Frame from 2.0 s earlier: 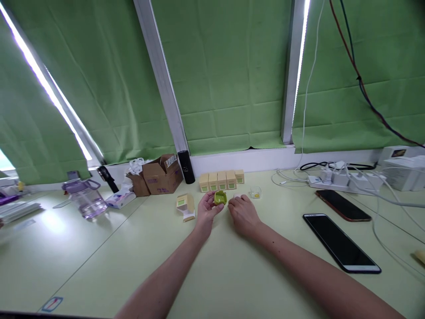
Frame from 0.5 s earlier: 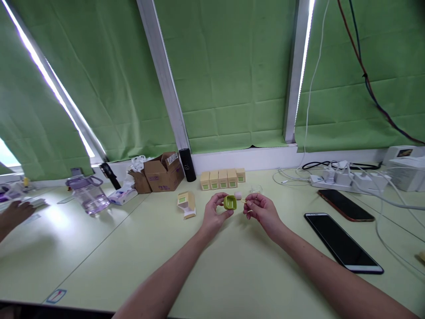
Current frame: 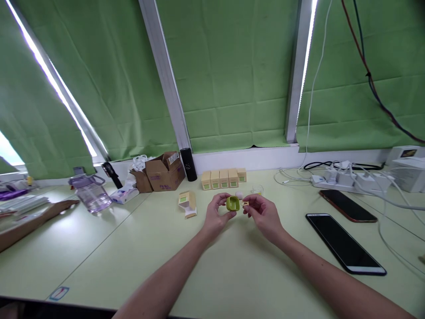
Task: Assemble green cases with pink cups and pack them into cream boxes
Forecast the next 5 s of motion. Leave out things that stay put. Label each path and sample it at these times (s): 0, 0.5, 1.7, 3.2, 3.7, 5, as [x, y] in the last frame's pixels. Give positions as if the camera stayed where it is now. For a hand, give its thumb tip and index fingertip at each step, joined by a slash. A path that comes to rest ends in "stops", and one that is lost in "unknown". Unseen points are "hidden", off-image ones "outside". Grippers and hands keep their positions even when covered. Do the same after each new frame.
green case: [232, 204] [235, 207] [237, 210] [239, 205] stops
left hand: [236, 212]/[230, 197] [239, 216]/[235, 200] [242, 220]/[241, 203] [241, 214]/[237, 196] [237, 206]/[237, 207] [239, 205]/[236, 209]
right hand: [243, 205]/[243, 202] [246, 207]/[240, 206] [246, 209]/[241, 210] [247, 212]/[238, 197] stops

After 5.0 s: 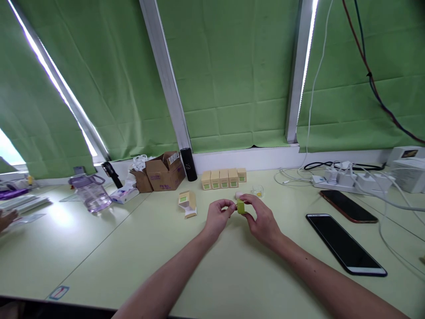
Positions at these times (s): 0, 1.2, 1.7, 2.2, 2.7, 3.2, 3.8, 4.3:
left hand: [239, 205]/[236, 209] [238, 205]/[235, 208] [236, 204]/[234, 207] [230, 207]/[230, 196] [235, 211]/[237, 198] stops
right hand: [248, 212]/[240, 199] [247, 210]/[240, 199] [247, 210]/[241, 198] [248, 209]/[240, 194] [245, 211]/[236, 205] stops

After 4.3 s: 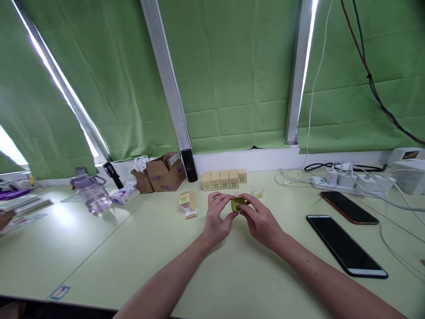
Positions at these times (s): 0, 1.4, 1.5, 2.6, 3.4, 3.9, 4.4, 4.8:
green case: [237, 205] [237, 206] [232, 202] [225, 197] [227, 198] [228, 199] [232, 202] [235, 204]
small yellow loop handle: hidden [233, 206] [228, 201] [220, 197] [222, 198] [222, 200] [227, 202] [230, 204]
small pink cup: [239, 197] [239, 197] [239, 197] hidden [245, 195] [246, 200] stops
left hand: [236, 211]/[236, 199] [236, 212]/[237, 199] [234, 209]/[232, 196] [227, 203]/[222, 192] [230, 205]/[224, 192] [231, 206]/[225, 193] [235, 210]/[232, 196] [238, 212]/[235, 198]
right hand: [246, 211]/[235, 207] [248, 201]/[245, 209] [245, 203]/[245, 207] [241, 197]/[237, 197] [250, 192]/[246, 196] [244, 202]/[245, 195] stops

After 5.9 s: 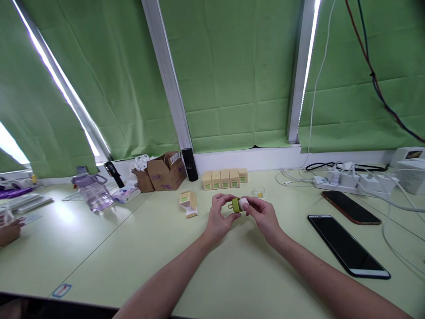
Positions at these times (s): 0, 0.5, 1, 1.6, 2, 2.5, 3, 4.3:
left hand: [238, 215]/[235, 200] [239, 215]/[235, 200] [235, 202]/[237, 194] [237, 203]/[242, 197] [239, 206]/[240, 194] [239, 204]/[238, 194] [242, 207]/[239, 195] [241, 208]/[238, 193]

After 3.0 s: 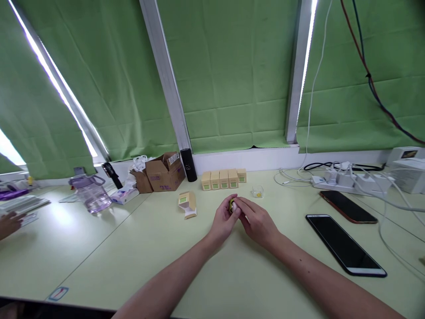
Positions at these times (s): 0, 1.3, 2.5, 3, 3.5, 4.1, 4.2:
green case: [232, 206] [233, 205] [236, 203] [225, 195] [224, 194] [220, 194] [221, 193]
small pink cup: [234, 206] [237, 206] [241, 205] [229, 198] [229, 197] [225, 194] [226, 195]
clear cover with yellow figure: [257, 192] [257, 192] [257, 192] [257, 193] [253, 195] [246, 201] [246, 201]
left hand: [240, 207]/[238, 196] [240, 208]/[236, 193] [237, 208]/[235, 196] [225, 196]/[228, 204] [225, 195]/[228, 201] [221, 193]/[225, 198] [221, 193]/[226, 198]
right hand: [241, 211]/[231, 200] [241, 211]/[238, 197] [248, 196]/[243, 206] [260, 197]/[264, 186] unknown

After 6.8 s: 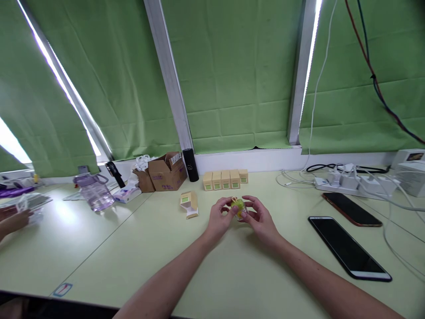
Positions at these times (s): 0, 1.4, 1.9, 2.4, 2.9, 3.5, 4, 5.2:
green case: [238, 206] [247, 200] [243, 201] [240, 205] [235, 208] [233, 212] stops
clear cover with yellow figure: [241, 213] [248, 207] [245, 207] [246, 207] [235, 215] [235, 218] stops
open cream box: [189, 204] [189, 204] [189, 204] [189, 204] [189, 204] [189, 204] hidden [248, 203]
left hand: [239, 206]/[238, 201] [237, 210]/[238, 198] [241, 209]/[237, 197] [242, 214]/[238, 200] [235, 216]/[237, 203] [216, 198]/[212, 189] [195, 201]/[190, 189] [234, 213]/[230, 191]
right hand: [242, 212]/[243, 200] [255, 199]/[249, 199] [250, 204]/[251, 195] [244, 212]/[250, 194] [253, 205]/[256, 197] [252, 205]/[255, 197] [252, 205]/[254, 198] [248, 211]/[249, 193]

